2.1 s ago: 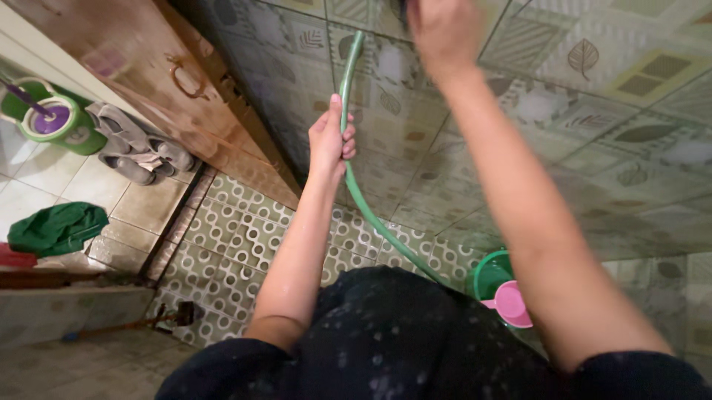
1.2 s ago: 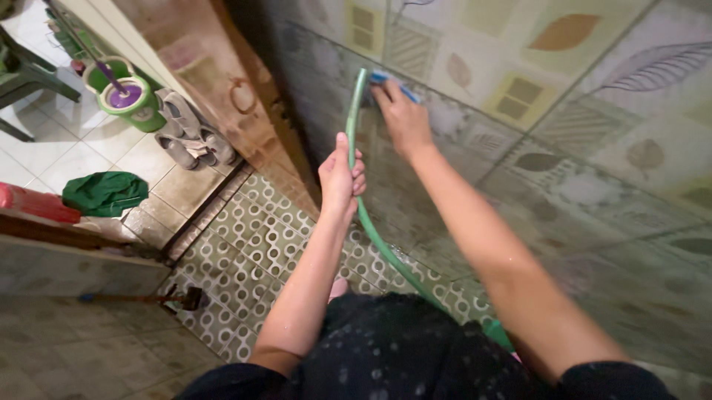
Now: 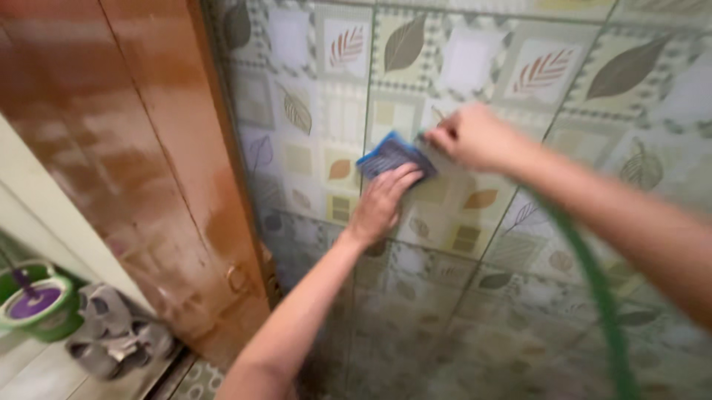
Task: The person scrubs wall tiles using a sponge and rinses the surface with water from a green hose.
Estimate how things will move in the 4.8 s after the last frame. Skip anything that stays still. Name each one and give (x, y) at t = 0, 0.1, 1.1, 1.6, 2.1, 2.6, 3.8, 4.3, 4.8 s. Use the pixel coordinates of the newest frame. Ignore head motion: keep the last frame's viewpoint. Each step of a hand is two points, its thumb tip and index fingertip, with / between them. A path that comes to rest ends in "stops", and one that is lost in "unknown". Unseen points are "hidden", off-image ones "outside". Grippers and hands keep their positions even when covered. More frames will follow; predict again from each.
blue scrubbing sponge: (394, 160) (417, 145) (545, 44) (608, 87) (690, 119) outside outside outside outside
green water hose: (585, 256) (635, 240) (577, 256) (552, 316) (572, 327) (563, 323) outside outside outside
left hand: (397, 197)/(415, 173) (416, 182)/(440, 159) (593, 136)/(573, 107) (634, 164)/(622, 157) (656, 194)/(665, 174) (684, 191)/(672, 165) outside outside outside
right hand: (427, 137)/(436, 144) (444, 113)/(458, 127) (591, 54)/(614, 37) outside outside outside outside outside outside

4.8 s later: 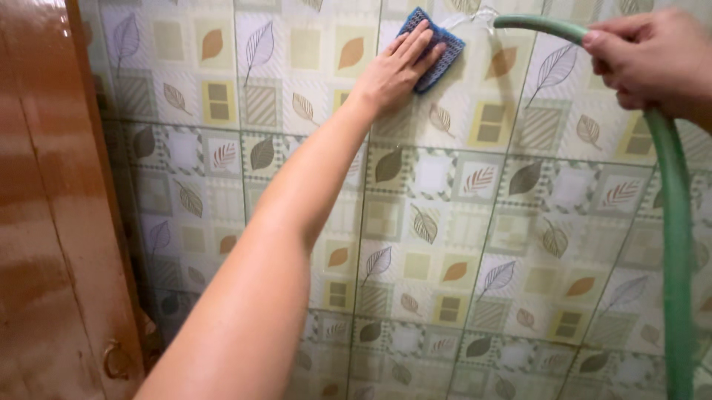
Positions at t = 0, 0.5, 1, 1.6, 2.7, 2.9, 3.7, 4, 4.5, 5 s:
blue scrubbing sponge: (431, 48) (432, 59) (406, 103) (401, 20) (332, 268) (323, 293) (375, 230) (398, 185) (398, 153) (346, 124)
green water hose: (674, 183) (619, 191) (617, 202) (695, 177) (421, 355) (403, 374) (500, 288) (549, 256) (540, 246) (535, 243)
left hand: (413, 76)/(442, 46) (431, 84)/(445, 47) (402, 131)/(420, 99) (415, 28)/outside (335, 296)/(342, 282) (324, 320)/(336, 304) (364, 245)/(393, 230) (394, 202)/(415, 182) (393, 163)/(399, 155) (348, 112)/(342, 115)
right hand: (586, 38)/(577, 51) (555, 70)/(550, 72) (534, 107)/(524, 111) (626, 65)/(616, 73) (389, 287)/(384, 279) (367, 315)/(370, 297) (458, 174)/(454, 159) (485, 103)/(477, 87) (497, 80)/(492, 66) (488, 50)/(494, 80)

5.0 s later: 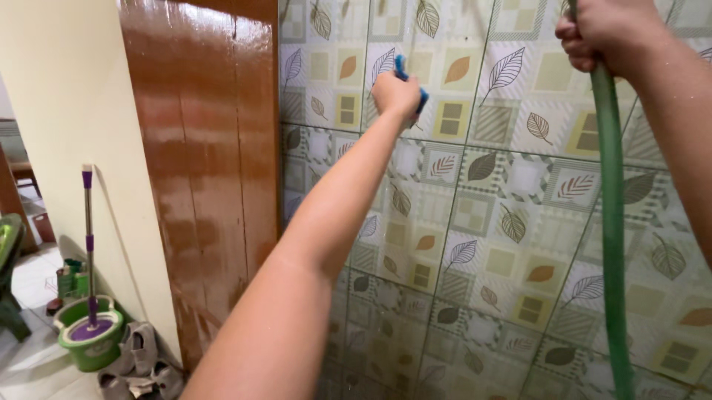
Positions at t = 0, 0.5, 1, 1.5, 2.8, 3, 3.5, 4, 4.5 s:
blue scrubbing sponge: (411, 89) (375, 72) (353, 47) (338, 37) (329, 43) (333, 42) (349, 40) (329, 34) (320, 33)
green water hose: (613, 200) (545, 200) (509, 200) (484, 200) (499, 203) (513, 200) (507, 196) (480, 196) (461, 198)
left hand: (413, 76)/(406, 80) (378, 52)/(376, 62) (353, 26)/(351, 36) (336, 13)/(334, 24) (328, 19)/(326, 31) (332, 17)/(330, 30) (346, 13)/(343, 25) (327, 10)/(326, 24) (318, 8)/(317, 23)
right hand: outside/(572, 25) outside/(532, 18) outside/(493, 1) outside/(458, 9) outside/(497, 12) outside/(515, 13) outside/(503, 5) outside outside

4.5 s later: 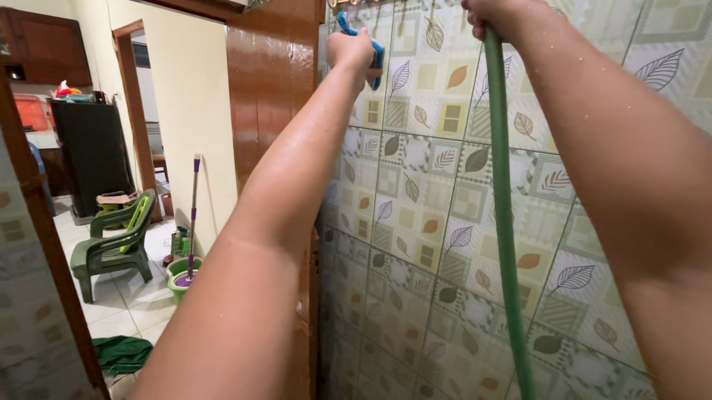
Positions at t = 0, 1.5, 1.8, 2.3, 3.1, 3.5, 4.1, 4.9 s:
blue scrubbing sponge: (367, 51) (382, 56) (393, 56) (402, 51) (402, 53) (412, 55) (409, 62) (383, 67)
green water hose: (503, 206) (531, 209) (541, 209) (534, 209) (545, 211) (558, 212) (535, 213) (535, 212)
left hand: (365, 29)/(364, 42) (380, 34)/(378, 48) (392, 32)/(389, 46) (402, 27)/(399, 42) (403, 29)/(399, 43) (413, 31)/(409, 43) (409, 40)/(406, 53) (382, 44)/(380, 58)
right hand: (471, 5)/(469, 8) (528, 6)/(526, 14) (541, 8)/(539, 15) (522, 3)/(520, 10) (541, 7)/(540, 9) (567, 8)/(563, 10) (530, 11)/(527, 20) (514, 20)/(517, 21)

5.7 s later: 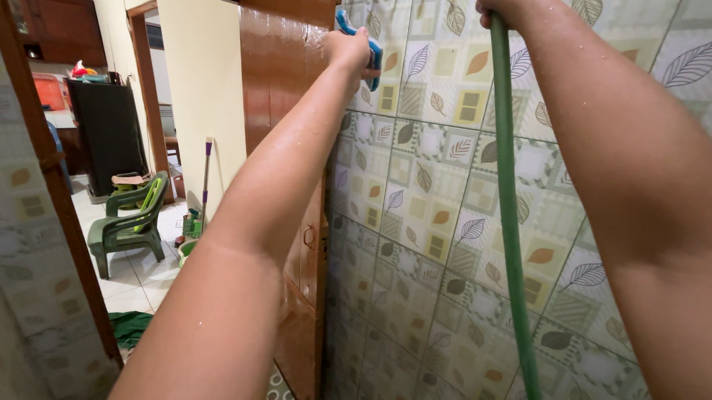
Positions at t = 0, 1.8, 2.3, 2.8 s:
blue scrubbing sponge: (367, 50) (393, 46) (381, 53) (377, 69)
left hand: (364, 28)/(361, 41) (393, 24)/(389, 37) (379, 31)/(375, 45) (375, 48)/(372, 58)

